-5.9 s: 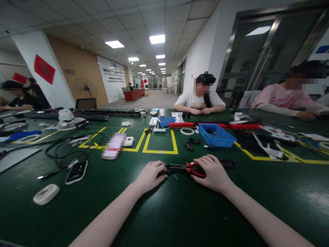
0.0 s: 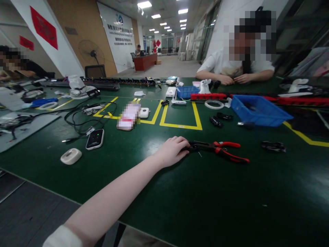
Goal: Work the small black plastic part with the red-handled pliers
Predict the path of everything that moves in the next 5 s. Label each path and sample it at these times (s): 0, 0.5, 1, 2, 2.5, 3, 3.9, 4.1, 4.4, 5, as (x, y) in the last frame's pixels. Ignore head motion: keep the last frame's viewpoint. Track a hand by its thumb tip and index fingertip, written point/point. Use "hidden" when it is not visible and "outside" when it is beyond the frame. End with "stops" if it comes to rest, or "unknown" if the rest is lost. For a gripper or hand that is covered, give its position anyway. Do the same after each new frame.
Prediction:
red-handled pliers: (216, 148) (219, 148) (223, 152) (220, 156) (220, 157) (219, 159) (220, 160) (220, 161) (223, 160) (225, 161)
small black plastic part: (191, 148) (194, 146) (194, 148) (195, 150) (195, 150) (195, 150) (196, 151) stops
left hand: (189, 151)/(190, 149) (189, 150)/(192, 148) (189, 151)/(194, 149) (189, 152)/(195, 151) (190, 152)/(196, 151) (190, 152)/(194, 151) (191, 153)/(196, 152) (191, 155)/(196, 153) (193, 155)/(198, 153) (192, 154)/(199, 154)

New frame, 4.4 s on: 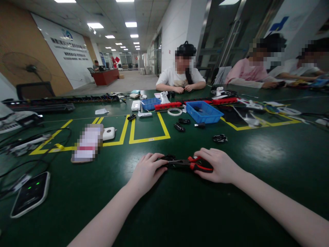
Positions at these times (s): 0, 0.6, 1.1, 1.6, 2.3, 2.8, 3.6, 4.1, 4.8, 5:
left hand: (165, 167)/(169, 163) (164, 167)/(170, 163) (165, 167)/(169, 164) (165, 168)/(167, 165) (164, 168)/(164, 169) (165, 168)/(164, 169) (165, 169)/(165, 164) (165, 168)/(169, 167) stops

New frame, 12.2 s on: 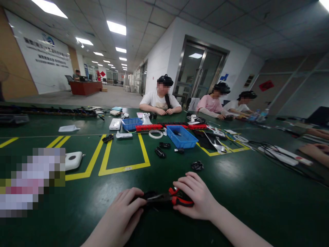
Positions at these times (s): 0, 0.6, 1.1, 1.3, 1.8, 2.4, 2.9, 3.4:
small black plastic part: (149, 200) (151, 202) (151, 202) (151, 203) (150, 203) (150, 204) (149, 205) (143, 209)
left hand: (138, 208)/(150, 204) (138, 209)/(149, 208) (136, 210)/(152, 202) (137, 210)/(152, 202) (138, 211)/(153, 198) (137, 211)/(153, 198) (141, 214)/(151, 200) (144, 224)/(147, 209)
right hand: (175, 205)/(173, 184) (177, 210)/(174, 188) (176, 210)/(174, 188) (177, 209)/(174, 188) (175, 205)/(171, 187) (175, 206)/(170, 187) (174, 208)/(170, 190) (174, 210)/(170, 191)

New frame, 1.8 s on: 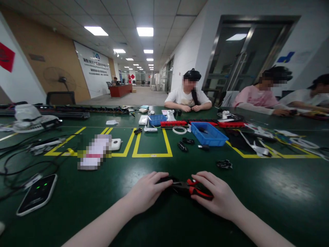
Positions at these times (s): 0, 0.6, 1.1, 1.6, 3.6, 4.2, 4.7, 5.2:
red-handled pliers: (189, 187) (190, 188) (189, 188) (190, 190) (196, 190) (191, 189) (193, 187) (193, 187)
small black plastic part: (172, 184) (172, 185) (171, 185) (166, 187) (168, 190) (168, 190) (168, 190) (165, 190)
left hand: (162, 188)/(174, 182) (161, 188)/(174, 182) (164, 191)/(173, 183) (166, 199)/(169, 189) (167, 212)/(172, 209) unknown

